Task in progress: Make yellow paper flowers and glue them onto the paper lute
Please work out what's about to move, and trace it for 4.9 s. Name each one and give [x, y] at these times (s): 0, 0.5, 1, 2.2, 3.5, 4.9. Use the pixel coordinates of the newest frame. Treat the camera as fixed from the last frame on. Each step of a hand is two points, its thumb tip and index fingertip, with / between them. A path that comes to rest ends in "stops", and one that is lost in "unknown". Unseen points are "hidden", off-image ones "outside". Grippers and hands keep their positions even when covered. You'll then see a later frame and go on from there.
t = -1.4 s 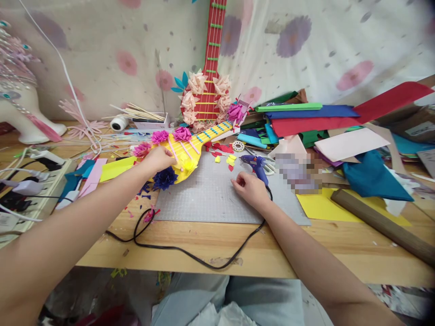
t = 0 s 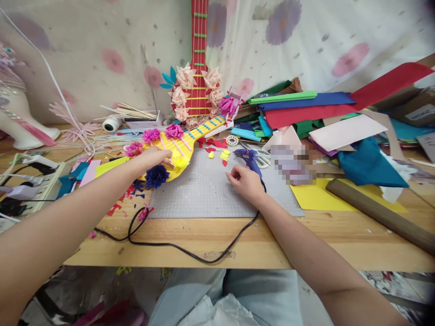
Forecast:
bunch of yellow paper petals: [225, 155] [225, 155] [225, 155] [225, 155] [212, 155] [215, 170]
right hand: [229, 174]/[233, 179] [229, 174]/[233, 178] [229, 174]/[233, 178] [229, 174]/[233, 178] [212, 160]/[217, 152] [226, 172]/[222, 171]

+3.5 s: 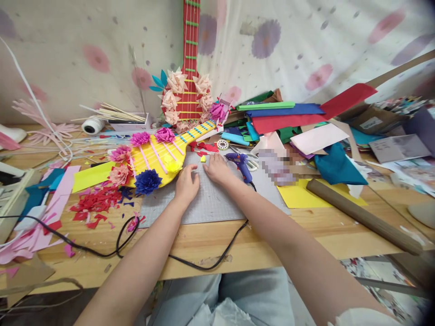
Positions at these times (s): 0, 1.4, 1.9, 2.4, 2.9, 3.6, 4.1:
blue hot glue gun: [240, 161] [240, 161] [240, 161] [240, 161] [242, 155] [232, 169] [230, 171]
bunch of yellow paper petals: [204, 159] [209, 175] stops
left hand: [196, 175]/[198, 168] [204, 180]/[203, 171] [201, 176]/[203, 174] [203, 172]/[202, 171] stops
right hand: [204, 165]/[209, 156] [219, 176]/[215, 175] [242, 180]/[250, 182] [235, 169]/[242, 171] [236, 166]/[237, 164] [227, 176]/[227, 176] [224, 178]/[224, 175]

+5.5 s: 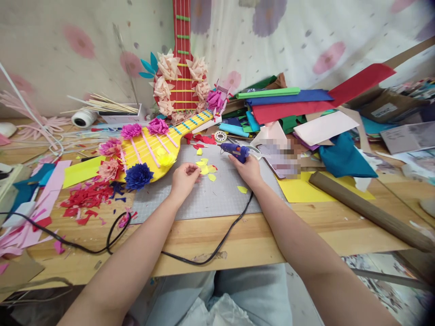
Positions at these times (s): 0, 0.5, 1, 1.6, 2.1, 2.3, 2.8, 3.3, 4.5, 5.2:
yellow paper petal: [201, 166] [201, 166] [197, 163] [189, 163] [170, 173] [168, 172] [165, 167] [167, 166] hidden hidden
left hand: [203, 169]/[199, 169] [203, 167]/[196, 170] [198, 165]/[193, 167] [191, 167]/[187, 167] [140, 153]/[128, 132] [160, 172]/[150, 136] [167, 171]/[159, 134] [167, 166]/[165, 134] [149, 147]/[152, 118] [201, 176]/[208, 167]
right hand: [230, 155]/[234, 157] [235, 162]/[245, 159] [196, 167]/[200, 166] [188, 162]/[192, 164] [170, 173]/[182, 164] [167, 172]/[179, 163] [165, 168]/[178, 161] [170, 167]/[181, 161] [197, 162]/[201, 155] [222, 192]/[214, 185]

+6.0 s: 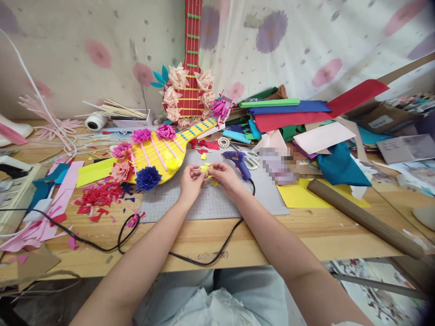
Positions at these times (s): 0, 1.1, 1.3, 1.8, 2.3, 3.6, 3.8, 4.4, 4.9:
blue hot glue gun: [238, 158] [238, 158] [238, 158] [238, 158] [238, 158] [237, 158] [236, 157] [228, 166] [228, 167]
left hand: [206, 173]/[199, 168] [207, 167]/[210, 166] [204, 167]/[206, 167] [205, 176]/[205, 168] [213, 176]/[209, 169] [202, 170]/[196, 168] stops
right hand: [206, 170]/[210, 168] [212, 172]/[211, 171] [212, 175]/[211, 174] [218, 171]/[219, 171] [214, 178]/[214, 179] [234, 166]/[241, 165] [229, 161]/[236, 166] [222, 174]/[225, 175] [222, 174]/[224, 175]

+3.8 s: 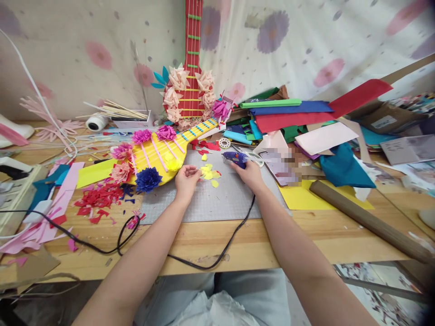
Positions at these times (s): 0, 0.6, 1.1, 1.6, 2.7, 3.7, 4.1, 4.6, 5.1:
blue hot glue gun: [237, 158] [229, 168] [229, 168] [229, 167] [237, 157] stops
yellow paper petal: [203, 170] [204, 172] [204, 173] [205, 172] [207, 169] [153, 155] [186, 166] [187, 161] [185, 174]
left hand: [202, 170]/[195, 168] [201, 170]/[194, 168] [202, 170]/[194, 168] [203, 170]/[195, 168] [208, 171]/[200, 167] [158, 159]/[150, 153] [185, 166]/[174, 167] [184, 164]/[171, 159] [178, 170]/[178, 143]
right hand: [230, 163]/[237, 167] [223, 175]/[226, 176] [223, 176]/[225, 176] [223, 175]/[226, 175] [231, 161]/[236, 163] [235, 172]/[246, 168] [192, 172]/[195, 171] [187, 160]/[192, 164] [185, 174]/[189, 166]

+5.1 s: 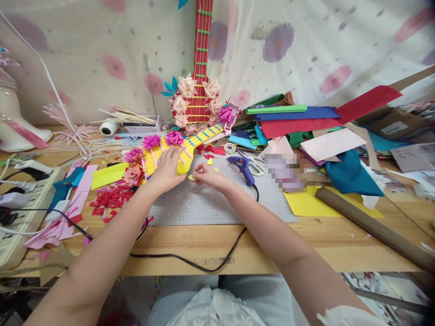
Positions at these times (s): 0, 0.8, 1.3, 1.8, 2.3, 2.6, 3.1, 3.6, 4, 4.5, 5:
yellow paper petal: [192, 177] [187, 173] [184, 171] hidden hidden hidden hidden hidden hidden hidden hidden
left hand: [185, 174]/[186, 148] [181, 170]/[183, 147] [184, 177]/[187, 152] [181, 173]/[187, 152] [178, 158]/[185, 141] [209, 183]/[218, 171] [211, 183]/[212, 170] [208, 181]/[208, 168] [215, 175]/[207, 171] [214, 177]/[207, 172] [209, 175]/[202, 170]

